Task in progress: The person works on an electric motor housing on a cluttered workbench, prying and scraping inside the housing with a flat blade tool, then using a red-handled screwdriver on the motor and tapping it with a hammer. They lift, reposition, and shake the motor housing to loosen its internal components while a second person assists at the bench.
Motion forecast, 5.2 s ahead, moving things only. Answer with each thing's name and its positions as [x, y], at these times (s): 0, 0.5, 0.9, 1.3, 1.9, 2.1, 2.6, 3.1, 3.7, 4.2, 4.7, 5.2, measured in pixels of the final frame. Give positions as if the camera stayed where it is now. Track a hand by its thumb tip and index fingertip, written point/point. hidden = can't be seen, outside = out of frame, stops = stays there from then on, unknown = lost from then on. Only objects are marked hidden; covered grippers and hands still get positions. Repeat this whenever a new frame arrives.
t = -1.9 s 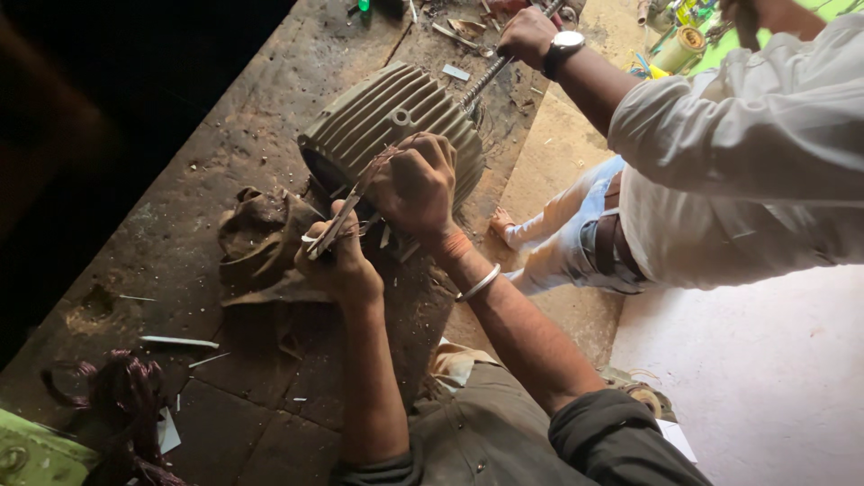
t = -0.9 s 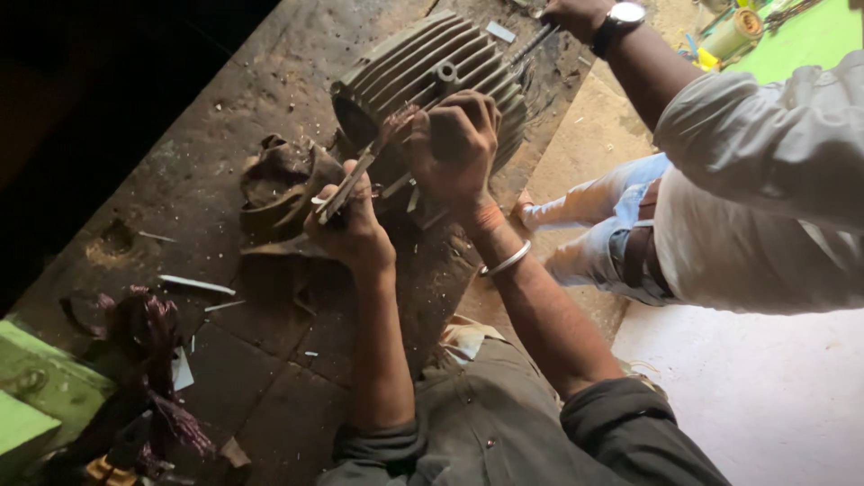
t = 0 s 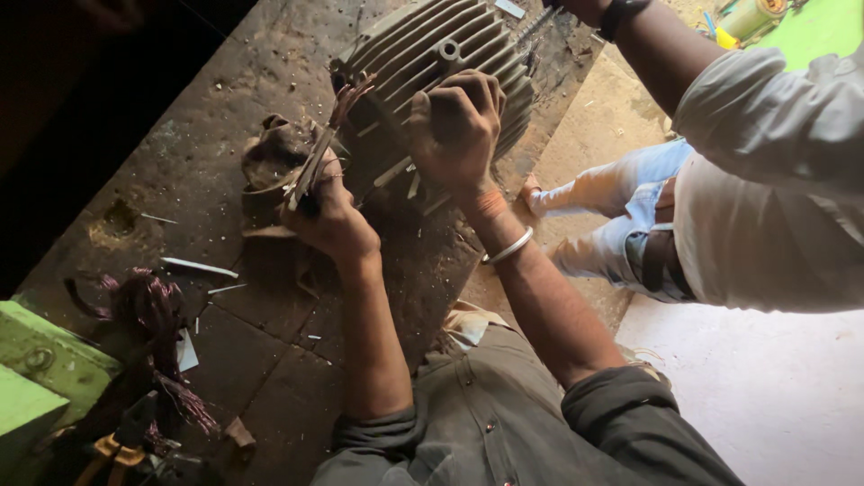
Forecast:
finned motor housing: [429, 78] [430, 71] [423, 79] [422, 84] [426, 89] [424, 89] [426, 87] [422, 88] [415, 97] [422, 95] [431, 109] [431, 109]
copper winding strand with white insulation: [311, 165] [274, 164] [284, 165] [281, 178] [276, 178] [265, 188] [224, 206] [231, 211] [173, 291] [157, 308] [234, 376] [241, 379]
left hand: [327, 158]/[331, 166] [288, 156]/[296, 157] [297, 155]/[307, 163] [299, 169]/[301, 172] [288, 172]/[291, 170] [287, 179]/[288, 174] [245, 194]/[273, 205] [249, 202]/[271, 219] [183, 275]/[193, 285] [174, 284]/[187, 301] [141, 364]/[168, 397] [146, 373]/[173, 418]
right hand: [419, 95]/[428, 100] [412, 95]/[425, 96] [411, 92]/[422, 99] [411, 97]/[423, 102] [413, 98]/[424, 103] [414, 98]/[425, 105] [412, 99]/[423, 104] [411, 95]/[422, 102] [407, 100]/[420, 105] [413, 99]/[425, 106] [400, 203]/[409, 193] [376, 205]/[372, 209]

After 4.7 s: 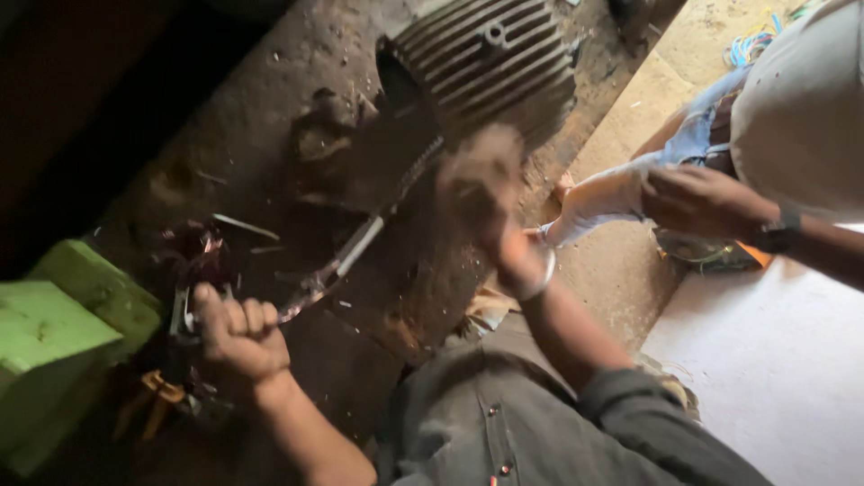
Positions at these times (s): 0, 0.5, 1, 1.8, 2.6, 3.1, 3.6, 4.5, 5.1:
copper winding strand with white insulation: [277, 317] [281, 324] [306, 316] [303, 319] [330, 301] [337, 308] [311, 310] [330, 313] [344, 321]
left hand: [203, 293]/[221, 325] [203, 306]/[221, 349] [256, 287]/[255, 318] [275, 327]/[269, 328] [314, 297]/[313, 292] [331, 309]/[319, 310] [277, 300]/[301, 305] [306, 298]/[300, 294] [316, 316]/[329, 302]
right hand: [444, 170]/[453, 163] [417, 182]/[412, 186] [428, 180]/[408, 192] [327, 262]/[319, 256] [425, 233]/[411, 243] [413, 271]/[405, 271] [355, 282]/[354, 268] [372, 305]/[361, 307] [389, 324]/[373, 304]

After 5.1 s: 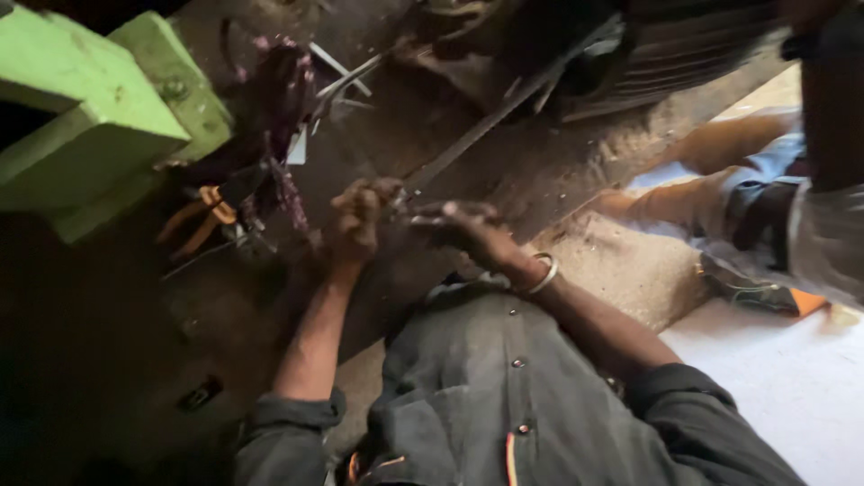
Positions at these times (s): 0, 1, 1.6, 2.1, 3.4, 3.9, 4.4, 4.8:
finned motor housing: [648, 51] [648, 51] [648, 51] [648, 51] [648, 51] [648, 51] [648, 51] [601, 2]
copper winding strand with white insulation: [402, 213] [379, 219] [352, 275] [225, 462] hidden hidden hidden hidden
forked steel rebar rod: [493, 119] [493, 119] [493, 119] [493, 119] [493, 119] [495, 61] outside outside
left hand: [377, 197]/[390, 190] [342, 196]/[354, 205] [289, 233]/[308, 247] outside/[146, 485] [353, 325]/[343, 316] [434, 115]/[418, 81] [489, 93]/[486, 67] [508, 110]/[516, 68]
right hand: [449, 232]/[436, 207] [430, 213]/[406, 221] [410, 220]/[380, 194] [457, 224]/[462, 214] [486, 213]/[489, 206] outside outside outside

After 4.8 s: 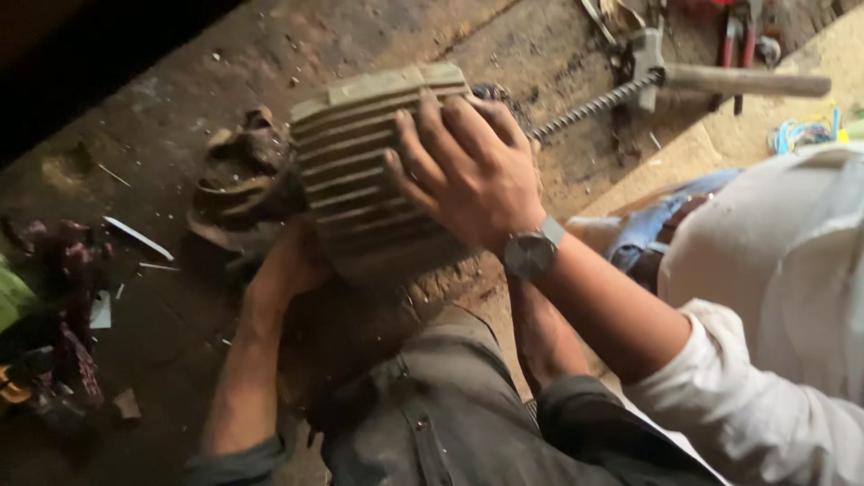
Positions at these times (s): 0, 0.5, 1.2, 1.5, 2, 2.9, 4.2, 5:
finned motor housing: [391, 169] [389, 168] [380, 172] [378, 169] [373, 175] [392, 174] [389, 218] [449, 159]
forked steel rebar rod: [594, 108] [626, 68] [630, 72] [628, 60] [624, 43] [607, 10] stops
left hand: [333, 251]/[337, 214] [260, 177]/[305, 151] [297, 166]/[312, 135] [292, 170]/[314, 139] [301, 172]/[298, 145] [314, 159]/[316, 135] [336, 217]/[339, 206] [372, 141]/[381, 113]
right hand: [424, 140]/[412, 109] [435, 136]/[439, 116] [427, 170]/[401, 126] [427, 153]/[415, 126] [480, 106]/[477, 91] [423, 175]/[391, 154] [426, 168]/[411, 131] [437, 168]/[431, 153]

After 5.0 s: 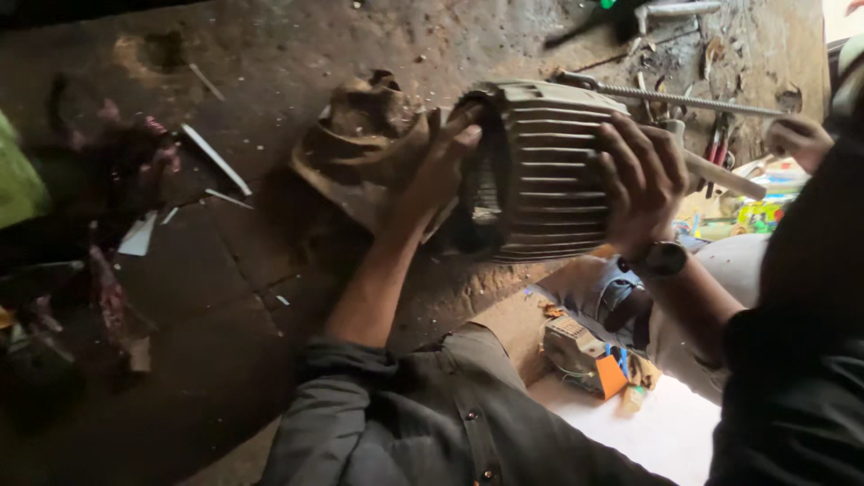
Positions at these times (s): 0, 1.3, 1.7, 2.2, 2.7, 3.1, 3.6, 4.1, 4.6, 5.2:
finned motor housing: [547, 169] [543, 217] [541, 221] [547, 225] [542, 236] [545, 198] [545, 202] [534, 198] [515, 205] [538, 146]
red-handled screwdriver: hidden [318, 59] [317, 66] [274, 111] [308, 78] outside outside outside outside [382, 48]
left hand: [469, 135]/[478, 112] [491, 175]/[489, 138] [496, 175]/[515, 148] [524, 218]/[516, 165] [513, 238]/[508, 172] [515, 225]/[513, 145] [511, 230]/[492, 139] [484, 147]/[485, 131] [366, 108]/[351, 84] [399, 27]/outside
right hand: [602, 172]/[606, 159] [341, 115]/outside [327, 129]/[264, 25] [308, 157]/[251, 87] [340, 124]/[302, 31] [318, 27]/outside outside outside [361, 23]/outside [459, 180]/[509, 103]

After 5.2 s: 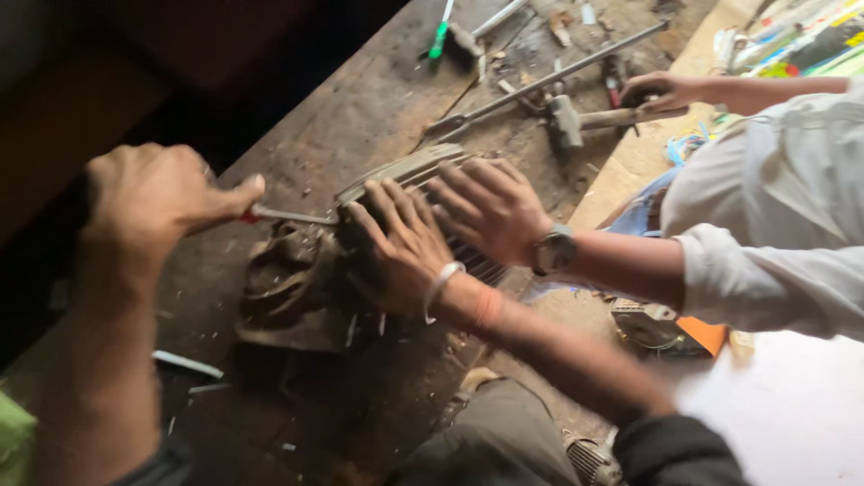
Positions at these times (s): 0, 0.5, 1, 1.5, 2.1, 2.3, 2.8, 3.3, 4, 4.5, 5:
finned motor housing: [412, 209] [398, 219] [393, 218] [403, 215] [401, 222] [406, 215] [402, 217] [397, 204] [419, 231] stops
red-handled screwdriver: [254, 213] [230, 211] [232, 268] [234, 316] [254, 324] [252, 322] [281, 352] [303, 320] [220, 429] [263, 414] hidden
dirty brown rag: [290, 290] [290, 290] [290, 290] [290, 290] [290, 290] [290, 290] [290, 290] [290, 290] [290, 290] [290, 290] [195, 316]
left hand: [254, 194]/[187, 215] [238, 201]/[200, 183] [439, 270]/[417, 257] [293, 308]/[269, 317] [277, 295]/[265, 320] [261, 319]/[281, 299] [295, 366]/[294, 341] [318, 327]/[308, 321] [245, 423]/[216, 422] [397, 333]/[381, 309] [258, 332]/[250, 332]
right hand: [350, 281]/[344, 208] [458, 236]/[437, 219] [450, 221]/[429, 199] [454, 220]/[437, 201] [447, 204]/[436, 181] [450, 215]/[436, 187] [452, 221]/[442, 193] [401, 211]/[391, 190] [401, 271]/[425, 242] [515, 286]/[514, 272] [466, 200]/[454, 183]

